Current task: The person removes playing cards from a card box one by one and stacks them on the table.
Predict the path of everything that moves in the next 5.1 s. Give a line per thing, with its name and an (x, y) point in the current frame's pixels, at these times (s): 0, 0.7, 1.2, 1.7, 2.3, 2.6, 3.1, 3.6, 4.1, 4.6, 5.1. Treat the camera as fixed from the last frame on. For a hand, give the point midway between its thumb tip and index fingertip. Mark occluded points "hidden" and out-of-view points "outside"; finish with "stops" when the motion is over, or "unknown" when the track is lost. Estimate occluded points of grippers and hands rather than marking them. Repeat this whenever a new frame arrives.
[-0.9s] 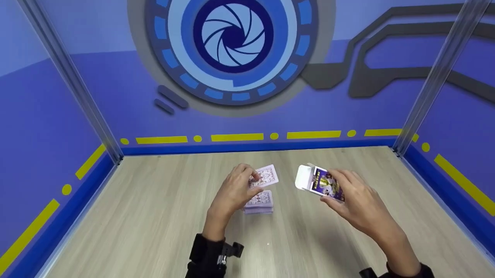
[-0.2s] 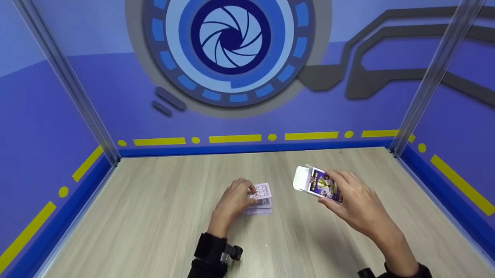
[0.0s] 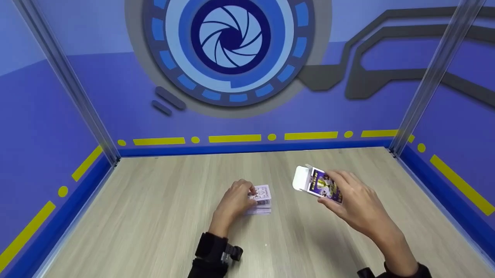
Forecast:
purple card box: (322, 185) (321, 186) (321, 185) (320, 186) (321, 185) (320, 186) (314, 192) (311, 193) (310, 195) (316, 191) (320, 188)
left hand: (256, 201) (256, 205) (255, 207) (255, 207) (262, 183) (284, 182) (298, 191) (294, 191) (294, 192) (288, 185) (291, 191)
right hand: (323, 190) (323, 190) (322, 190) (322, 190) (323, 190) (322, 192) (315, 196) (311, 199) (310, 199) (314, 195) (318, 192)

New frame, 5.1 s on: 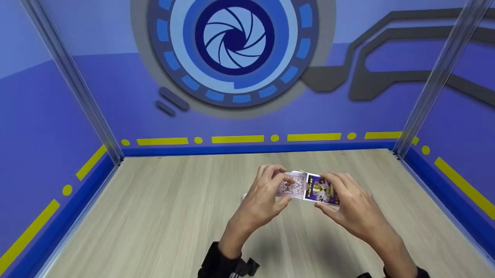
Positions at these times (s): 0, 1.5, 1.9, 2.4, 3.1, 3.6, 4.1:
purple card box: (323, 190) (334, 185) (333, 195) (334, 207) (331, 210) (323, 216) (321, 220)
playing card with patterned back: (291, 185) (261, 182) (262, 190) (261, 195) (260, 200) stops
left hand: (294, 192) (263, 191) (263, 197) (262, 202) (260, 206) stops
right hand: (321, 194) (337, 189) (335, 199) (339, 213) (337, 217) (330, 223) (330, 226)

